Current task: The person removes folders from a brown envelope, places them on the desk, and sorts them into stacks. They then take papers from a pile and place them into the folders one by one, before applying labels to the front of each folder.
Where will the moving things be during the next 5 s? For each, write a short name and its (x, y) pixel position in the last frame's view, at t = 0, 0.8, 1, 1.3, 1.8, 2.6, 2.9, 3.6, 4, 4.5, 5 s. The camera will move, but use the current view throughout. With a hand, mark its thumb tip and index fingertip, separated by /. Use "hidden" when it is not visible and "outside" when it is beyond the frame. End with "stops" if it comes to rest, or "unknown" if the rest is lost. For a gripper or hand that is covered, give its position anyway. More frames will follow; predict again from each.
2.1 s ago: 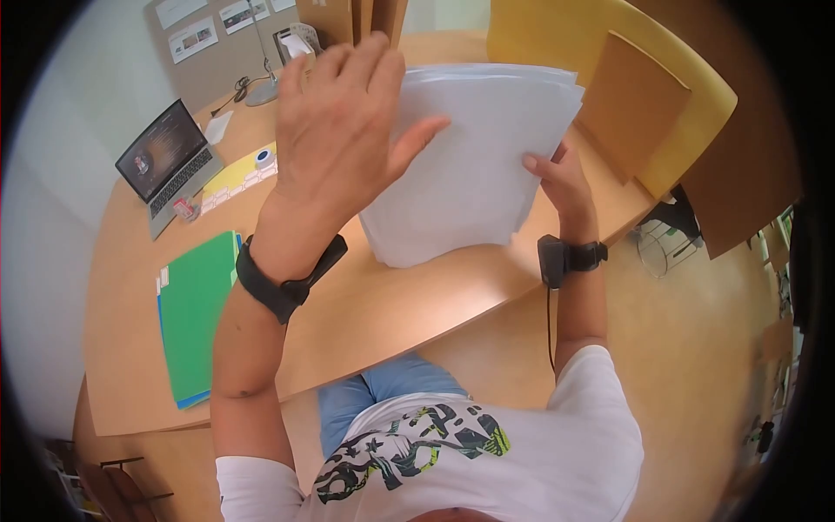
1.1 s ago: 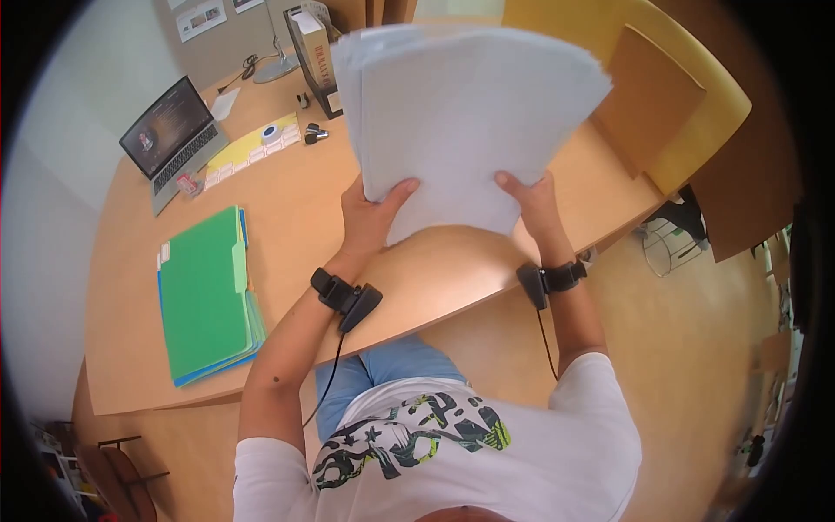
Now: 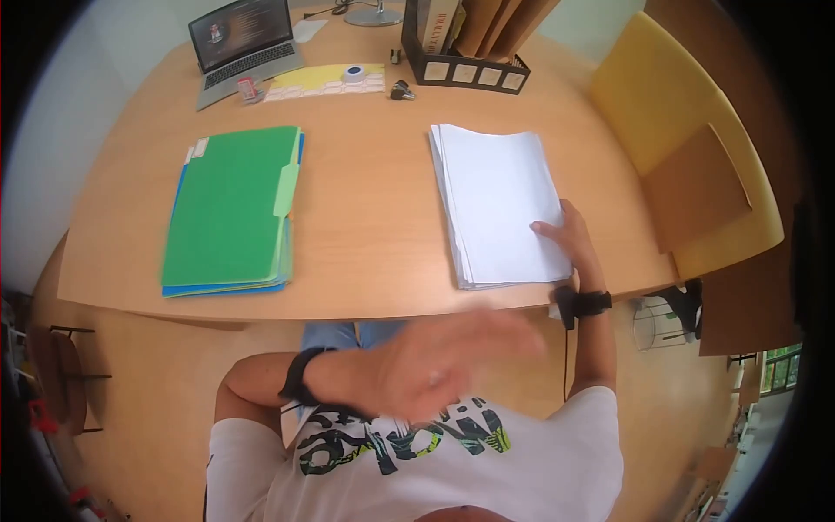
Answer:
stack of white paper: (500, 206) (471, 195) stops
green folder: (231, 209) (231, 209) (231, 209) (227, 210) (213, 210) (263, 207) (269, 206) (273, 203) (272, 203) (265, 201) (209, 201)
stack of colored folders: (228, 287) (228, 287) (228, 287) (222, 286) (209, 284) (249, 288) (259, 286) (184, 207) stops
white paper sheets: hidden hidden hidden hidden hidden hidden hidden hidden (477, 193) (482, 191) (291, 182)
left hand: (482, 369)/(523, 346) (285, 485)/(278, 479) (167, 398)/(148, 367) (170, 260)/(155, 248) (161, 267)/(150, 251) (204, 265)/(190, 247) (209, 265)/(193, 247) (276, 293)/(257, 247) (257, 274)/(252, 248) (219, 255)/(216, 233) (162, 257)/(189, 253)
right hand: (535, 224)/(549, 205) (472, 238)/(487, 201) (314, 286)/(339, 224) (258, 270)/(285, 221) (244, 274)/(263, 228) (323, 277)/(333, 236) (327, 273)/(336, 231) (457, 295)/(476, 246) (473, 287)/(478, 258) (508, 255)/(513, 239) (267, 260)/(258, 229)

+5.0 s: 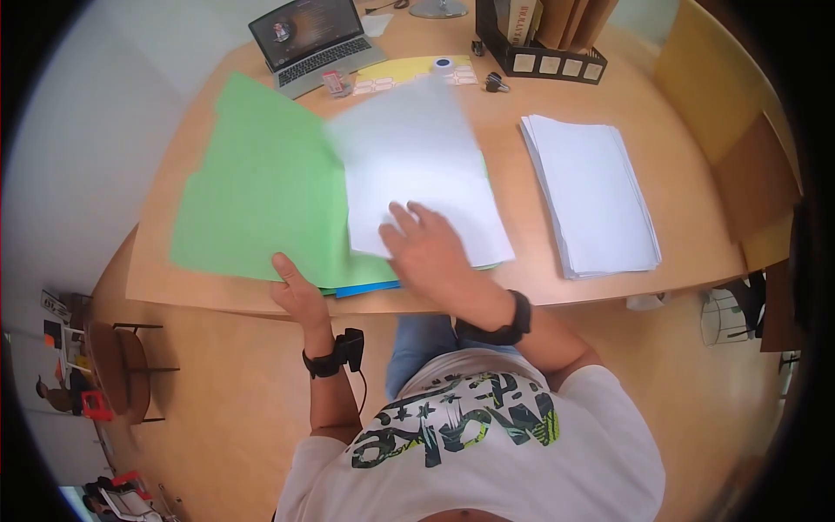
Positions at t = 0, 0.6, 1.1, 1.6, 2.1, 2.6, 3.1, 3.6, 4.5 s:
green folder: (320, 196) (319, 201) (395, 194) (403, 196) (401, 199) (408, 202) (384, 178) (318, 189) (323, 194)
white paper sheets: (417, 176) (437, 274) (437, 274) (437, 274) (437, 274) (437, 274) (437, 274) (437, 274) (404, 199)
black binder clip: (496, 84) (496, 84) (496, 84) (496, 84) (496, 84) (496, 84) (496, 84) (496, 83) (365, 105)
left hand: (275, 255)/(302, 250) (311, 256)/(315, 243) (365, 272)/(369, 243) (369, 271)/(371, 247) (391, 287)/(374, 255) (394, 286)/(377, 250) (355, 252)/(348, 231) (300, 254)/(299, 239) (297, 268)/(285, 247)
right hand: (395, 255)/(387, 224) (418, 306)/(414, 227) (466, 285)/(474, 232) (461, 283)/(475, 230) (472, 293)/(482, 234) (497, 294)/(490, 242) (490, 202)/(478, 169) (496, 95)/(504, 74) (372, 106)/(378, 106)

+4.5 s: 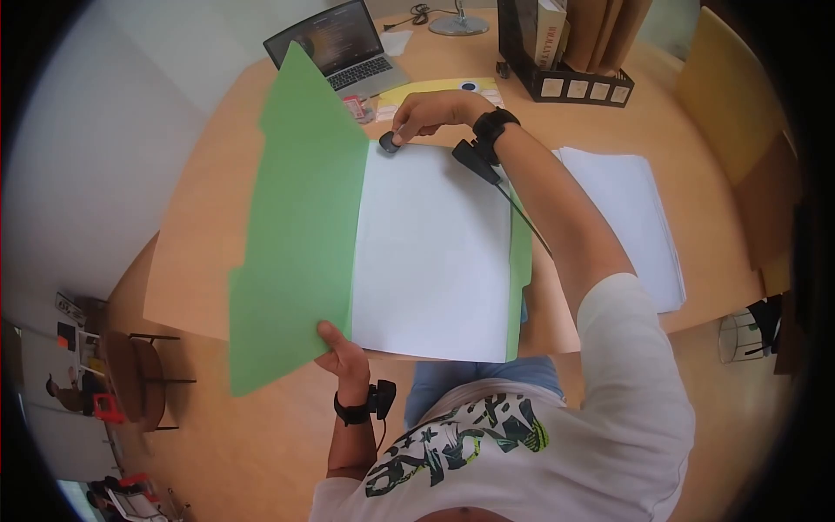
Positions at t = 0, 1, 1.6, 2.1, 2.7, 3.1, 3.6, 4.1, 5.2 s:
green folder: (346, 241) (335, 244) (422, 242) (419, 238) (419, 238) (419, 238) (422, 252) (431, 256) (263, 247)
white paper sheets: (433, 254) (419, 252) (464, 326) (464, 326) (464, 326) (464, 326) (464, 326) (447, 357) (261, 315)
black binder clip: (389, 142) (503, 130) stops
left hand: (321, 325)/(307, 299) (323, 323)/(309, 299) (400, 324)/(386, 295) (420, 326)/(388, 289) (419, 326)/(388, 289) (417, 327)/(387, 290) (412, 337)/(379, 298) (385, 302)/(346, 273) (219, 277)/(208, 267)
right hand: (396, 142)/(403, 142) (510, 138)/(509, 121) (472, 109)/(461, 106) (442, 121)/(435, 117) (427, 124)/(414, 120) (385, 174)/(355, 172) (389, 188)/(390, 160) (400, 162)/(399, 147) (512, 283)/(520, 235)

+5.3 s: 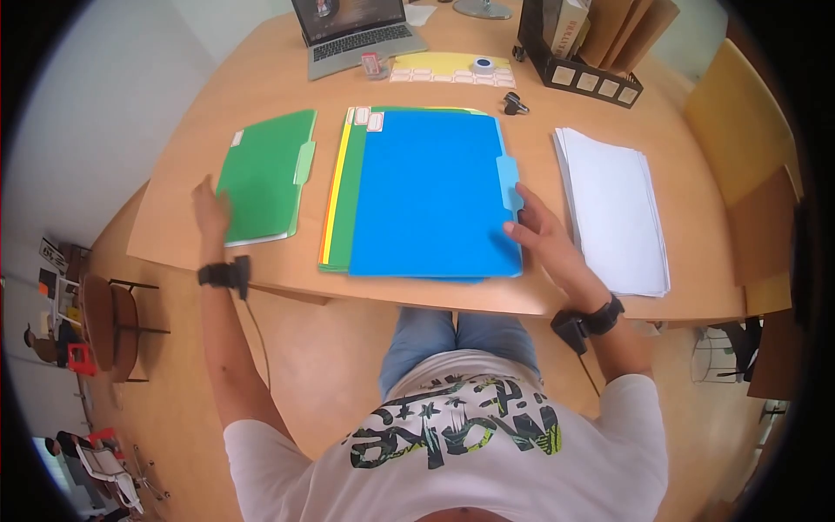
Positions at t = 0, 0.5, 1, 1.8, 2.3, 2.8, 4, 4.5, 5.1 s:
blue folder: (433, 193) (444, 198) (471, 209) (474, 199) (472, 202) (469, 202) (371, 188) stops
stack of colored folders: (342, 196) (370, 159) (403, 163) (490, 271) stops
white paper sheets: hidden hidden hidden hidden (609, 211) (607, 211) (466, 199) (465, 208) (465, 208)
black binder clip: (515, 104) (515, 104) (515, 104) (515, 104) (515, 104) (515, 104) (515, 104) (515, 104) (518, 85)
left hand: (227, 190)/(211, 176) (379, 220)/(358, 185) (429, 258)/(418, 214) (474, 272)/(468, 247) (448, 261)/(453, 248) (449, 261)/(450, 243) (394, 249)/(386, 241) (379, 246)/(376, 234) (375, 253)/(375, 241)
right hand: (505, 225)/(517, 189) (513, 228)/(522, 200) (542, 238)/(548, 208) (583, 293)/(604, 261) (605, 281)/(607, 266) (611, 280)/(613, 256) (426, 286)/(423, 248) (544, 121)/(544, 111) (508, 94)/(514, 92)

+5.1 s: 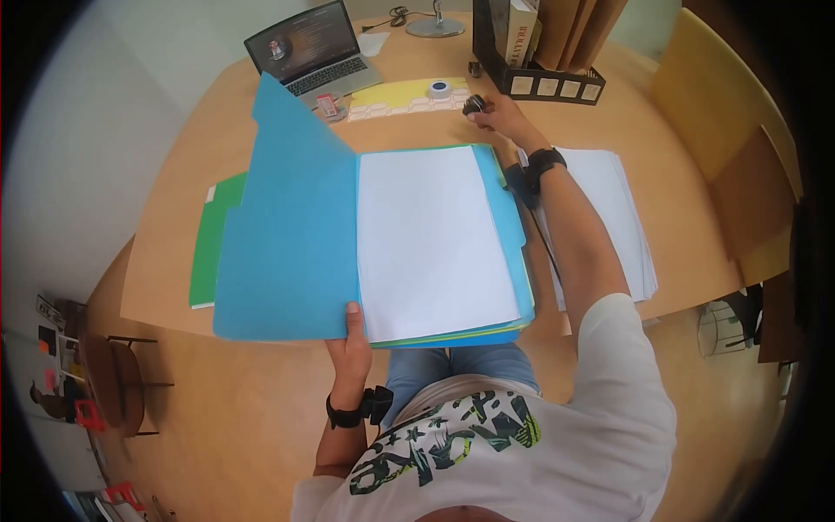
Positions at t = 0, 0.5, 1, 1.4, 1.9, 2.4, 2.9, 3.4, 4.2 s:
blue folder: (339, 241) (352, 238) (345, 239) (347, 237) (341, 236) (350, 227) (379, 218) (387, 214) (436, 259)
black binder clip: (475, 106) (397, 135) (399, 143) (395, 146) (485, 119) stops
left hand: (350, 304)/(351, 291) (348, 304)/(342, 289) (344, 304)/(338, 288) (343, 304)/(337, 289) (342, 302)/(333, 283) (350, 303)/(342, 281) (358, 304)/(345, 268) (360, 316)/(348, 267) (399, 334)/(385, 286)
right hand: (465, 117)/(472, 113) (403, 138)/(404, 135) (404, 143)/(407, 143) (399, 147)/(402, 146) (481, 126)/(490, 117) (447, 119)/(430, 106) (412, 117)/(410, 118) (420, 123)/(418, 126) (408, 193)/(366, 183)

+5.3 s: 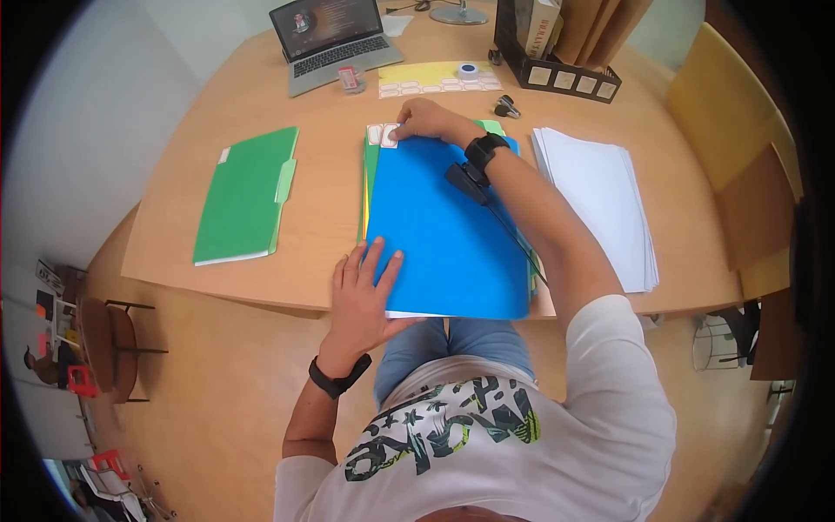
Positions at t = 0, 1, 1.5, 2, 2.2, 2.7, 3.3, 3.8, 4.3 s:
blue folder: (450, 232) (446, 227) (458, 224) (471, 228) (471, 230) (386, 221) (440, 222) (466, 228) (464, 245)
white paper sheets: (407, 315) (412, 305) (411, 297) (478, 307) (505, 310) (461, 234) (485, 248) (497, 312) hidden
left hand: (425, 315)/(397, 255) (397, 311)/(391, 282) (406, 297)/(409, 270) (416, 302)/(420, 295) (427, 306)/(424, 286) (356, 302)/(358, 286) (401, 309)/(396, 294) (442, 315)/(445, 291) (386, 334)/(343, 317)
right hand: (390, 136)/(401, 127) (415, 130)/(416, 113) (539, 326)/(533, 313) (550, 258)/(521, 248) (528, 275)/(522, 248) (520, 282)/(532, 241) (514, 285)/(521, 245) (559, 268)/(551, 261) (538, 298)/(530, 278)

